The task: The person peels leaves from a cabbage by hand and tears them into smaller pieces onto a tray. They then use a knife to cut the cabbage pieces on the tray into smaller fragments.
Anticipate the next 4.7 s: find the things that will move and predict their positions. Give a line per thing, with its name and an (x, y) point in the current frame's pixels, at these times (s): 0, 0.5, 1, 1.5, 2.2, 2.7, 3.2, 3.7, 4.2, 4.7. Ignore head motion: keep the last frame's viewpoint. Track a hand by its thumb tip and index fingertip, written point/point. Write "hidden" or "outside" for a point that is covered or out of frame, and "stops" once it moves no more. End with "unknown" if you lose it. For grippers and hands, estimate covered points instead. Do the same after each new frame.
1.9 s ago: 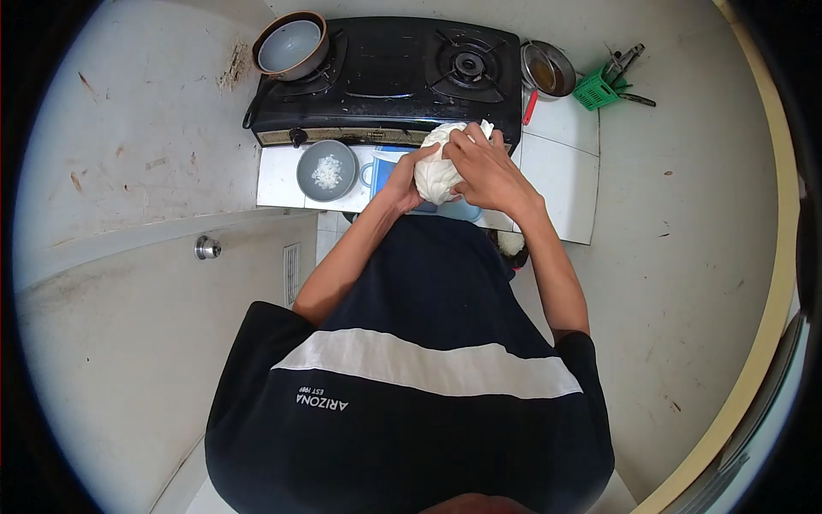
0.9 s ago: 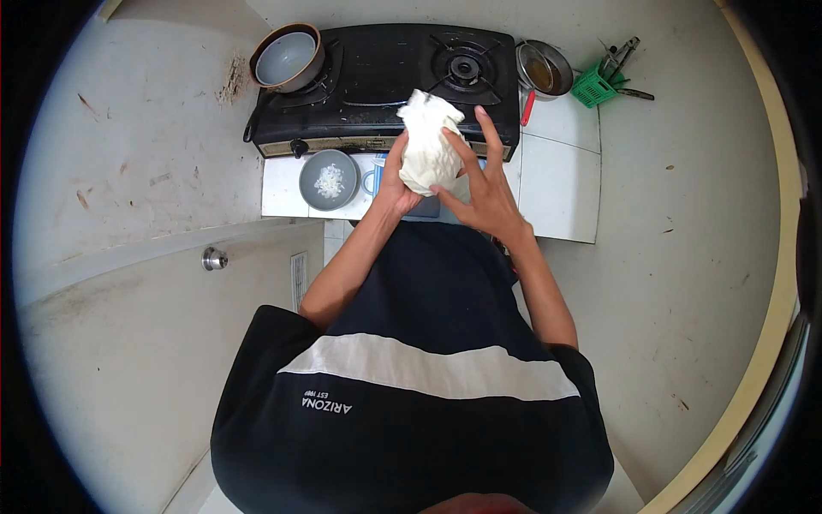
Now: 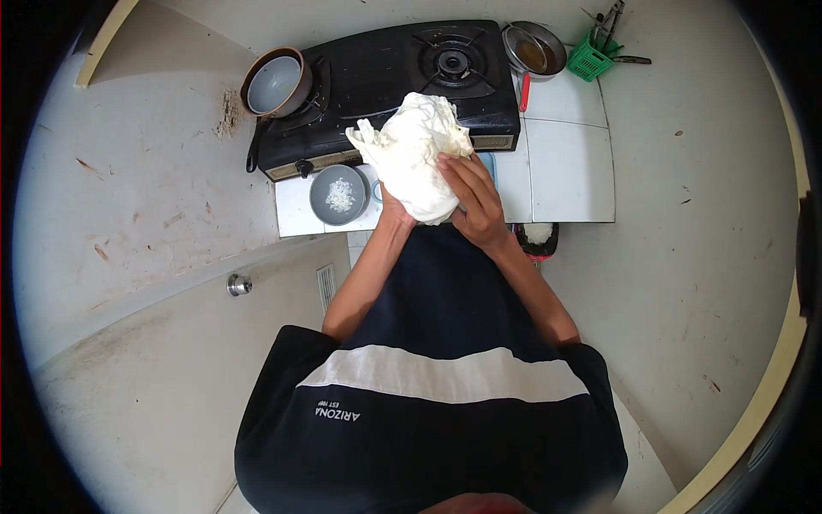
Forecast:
pale cabbage head: (424, 152) (426, 153) (434, 146) (430, 154) (431, 176) (396, 185) (402, 195) (423, 179) (432, 177) (435, 178)
large cabbage leaf: hidden (417, 188) (441, 203) (442, 207) (521, 134) (493, 171) (468, 182) (481, 187) stops
left hand: (382, 147)/(423, 131) (381, 149)/(424, 134) (388, 143)/(439, 138) (392, 156)/(432, 150) (391, 155)/(439, 146) (360, 181)/(398, 163) (358, 187)/(401, 171) (382, 165)/(428, 151) (396, 160)/(442, 154) (405, 158)/(446, 155)
right hand: (450, 194)/(439, 166) (451, 188)/(456, 165) (451, 192)/(468, 168) (446, 202)/(453, 173) (527, 155)/(509, 147) (506, 188)/(493, 190) (476, 195)/(489, 216) (445, 206)/(449, 176) (459, 183)/(461, 172) (467, 169)/(465, 155)

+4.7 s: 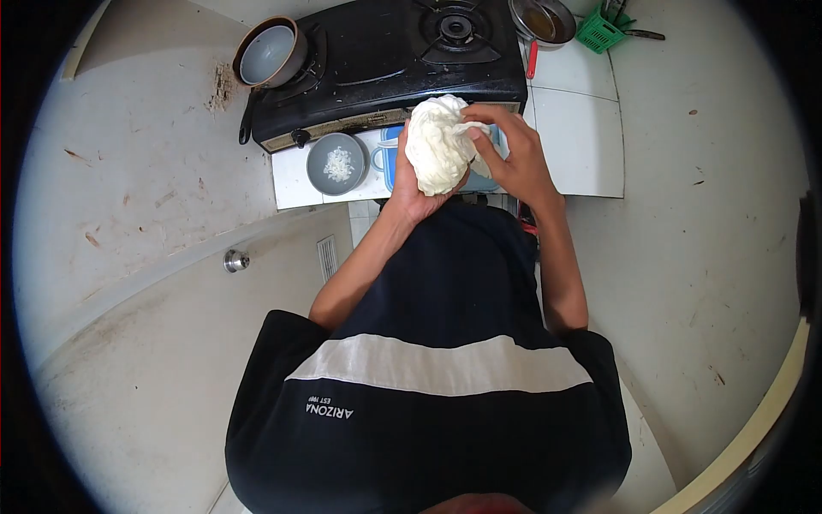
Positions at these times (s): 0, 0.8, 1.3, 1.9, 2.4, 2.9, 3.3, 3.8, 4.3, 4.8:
pale cabbage head: (438, 143) (444, 147) (438, 147) (425, 151) (396, 159) (381, 170) (376, 171) (364, 172) (384, 156) (389, 155)
small cabbage piece: hidden hidden hidden hidden hidden hidden (405, 153) (455, 139) hidden hidden
left hand: (405, 122)/(450, 119) (406, 121)/(451, 118) (402, 127)/(444, 120) (388, 137)/(426, 125) (349, 155)/(388, 132) (338, 170)/(375, 143) (331, 171)/(369, 141) (310, 179)/(352, 144) (328, 155)/(375, 127) (348, 145)/(386, 126)
right hand: (473, 132)/(471, 117) (486, 131)/(485, 123) (472, 151)/(475, 134) (462, 154)/(458, 140) (432, 152)/(429, 143) (412, 166)/(404, 154) (418, 153)/(414, 145) (460, 139)/(458, 135) (438, 125)/(433, 105) (407, 155)/(396, 139)

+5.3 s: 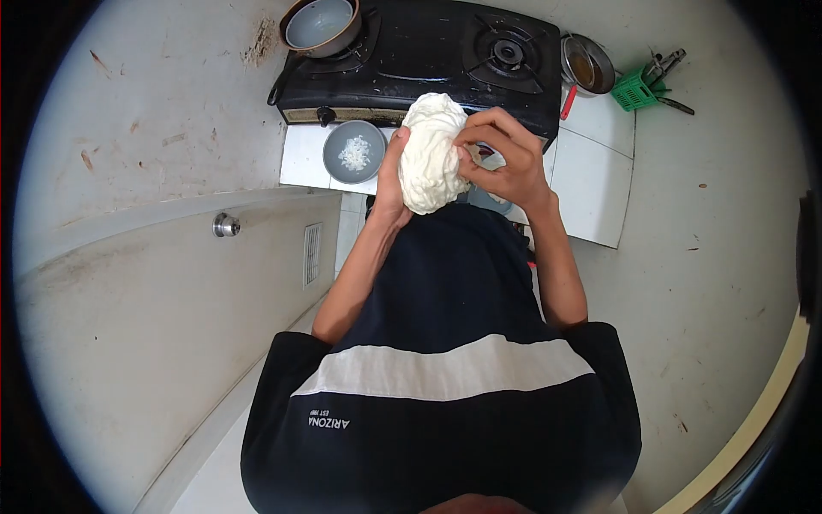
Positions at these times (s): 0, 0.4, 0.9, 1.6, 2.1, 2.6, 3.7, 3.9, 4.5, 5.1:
pale cabbage head: (433, 153) (435, 159) (434, 159) (440, 144) (439, 135) (432, 131) (423, 128) (425, 127) (432, 118) (431, 131)
small cabbage piece: hidden hidden hidden hidden (479, 123) (471, 138) (505, 140) (495, 165) hidden hidden
left hand: (397, 127)/(435, 121) (403, 128)/(449, 126) (407, 125)/(446, 127) (408, 111)/(448, 112) (396, 106)/(443, 103) (391, 101)/(439, 100) (378, 109)/(424, 101) (381, 106)/(426, 99) (387, 96)/(436, 90) (394, 95)/(450, 100)
right hand: (465, 152)/(465, 140) (463, 155)/(463, 143) (470, 156)/(459, 141) (465, 131)/(468, 123) (483, 120)/(486, 112) (476, 146)/(468, 134) (496, 142)/(495, 135) (488, 168)/(486, 158) (471, 147)/(450, 126) (466, 165)/(460, 131)

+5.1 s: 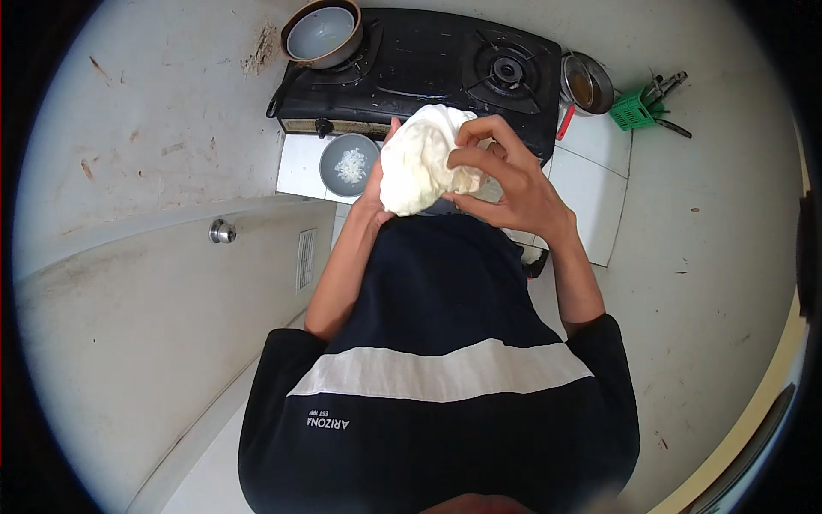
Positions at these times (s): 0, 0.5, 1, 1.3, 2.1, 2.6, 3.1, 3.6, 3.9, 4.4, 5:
pale cabbage head: (425, 159) (431, 153) (424, 166) (428, 167) (426, 161) (416, 170) (404, 169) (406, 168) (433, 147) (468, 142) (465, 147)
small cabbage piece: hidden hidden (454, 154) (454, 158) (454, 152) (512, 131) hidden hidden hidden hidden hidden
left hand: (390, 120)/(446, 125) (371, 166)/(420, 126) (384, 128)/(431, 126) (387, 127)/(437, 126) (400, 138)/(437, 122) (399, 134)/(467, 157) (392, 140)/(462, 160) (389, 141)/(457, 156) (385, 118)/(436, 111) (453, 144)/(443, 125) (416, 131)/(451, 119)
right hand: (457, 196)/(452, 165) (453, 157)/(472, 129) (456, 166)/(453, 149) (447, 171)/(449, 157) (458, 154)/(470, 147) (512, 134)/(510, 122) (486, 186)/(482, 177) (484, 179)/(482, 172) (495, 146)/(485, 130) (505, 128)/(485, 116) (502, 134)/(480, 124)

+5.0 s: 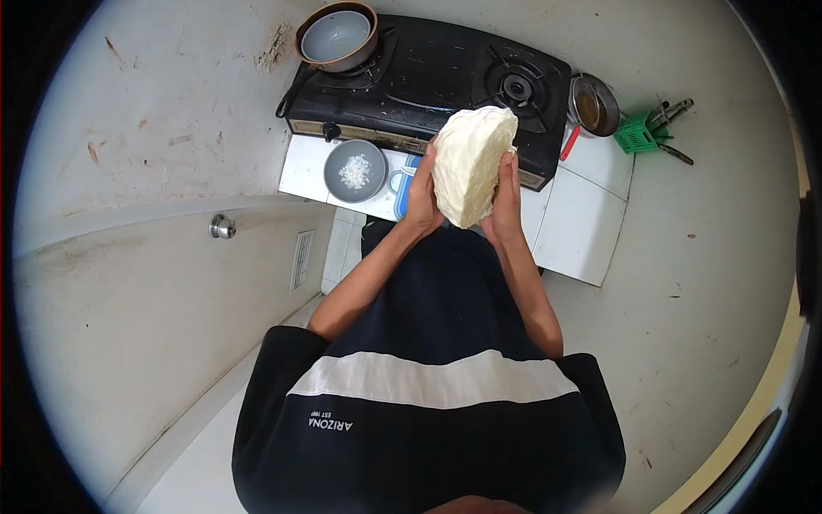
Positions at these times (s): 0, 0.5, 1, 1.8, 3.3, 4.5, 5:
pale cabbage head: (471, 163) (454, 157) (457, 167) (444, 160) (452, 175) (453, 151) (458, 172)
left hand: (425, 145)/(459, 134) (438, 159)/(421, 123) (449, 156)/(438, 136) (415, 140)/(451, 143) (397, 145)/(426, 136) (407, 116)/(447, 123) (438, 148)/(435, 132)
right hand: (509, 153)/(487, 141) (507, 152)/(517, 115) (491, 146)/(495, 129) (470, 159)/(477, 121) (512, 180)/(474, 160) (485, 182)/(502, 173) (507, 210)/(506, 197)

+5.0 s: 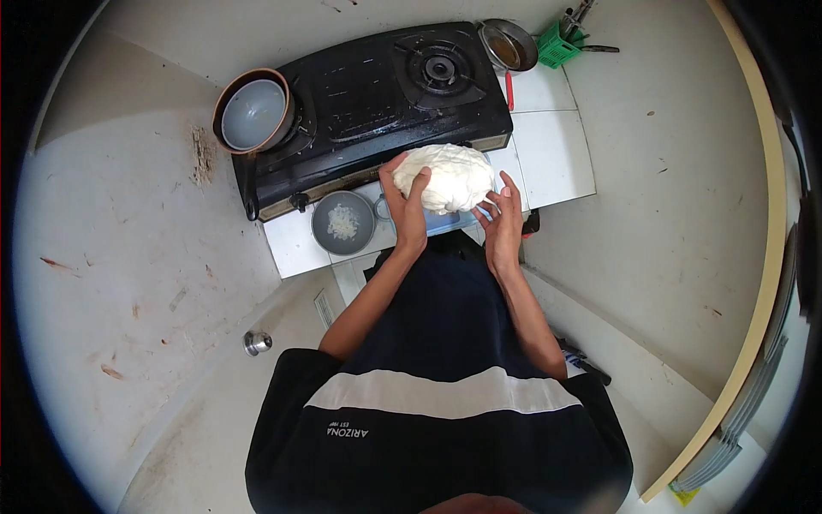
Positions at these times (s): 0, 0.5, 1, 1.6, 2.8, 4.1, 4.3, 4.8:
pale cabbage head: (446, 179) (449, 98) (451, 58) stops
left hand: (421, 170)/(406, 156) (418, 80)/(421, 71) (418, 33)/(419, 39) (415, 34)/(414, 42) (449, 203)/(445, 183) (451, 179)/(447, 176) (455, 180)/(447, 176) (465, 176)/(461, 163)
right hand: (507, 190)/(496, 177) (482, 106)/(484, 107) (474, 51)/(486, 68) (471, 58)/(482, 69) (488, 206)/(499, 186) (508, 188)/(504, 187) (513, 183)/(509, 182) (529, 180)/(524, 179)

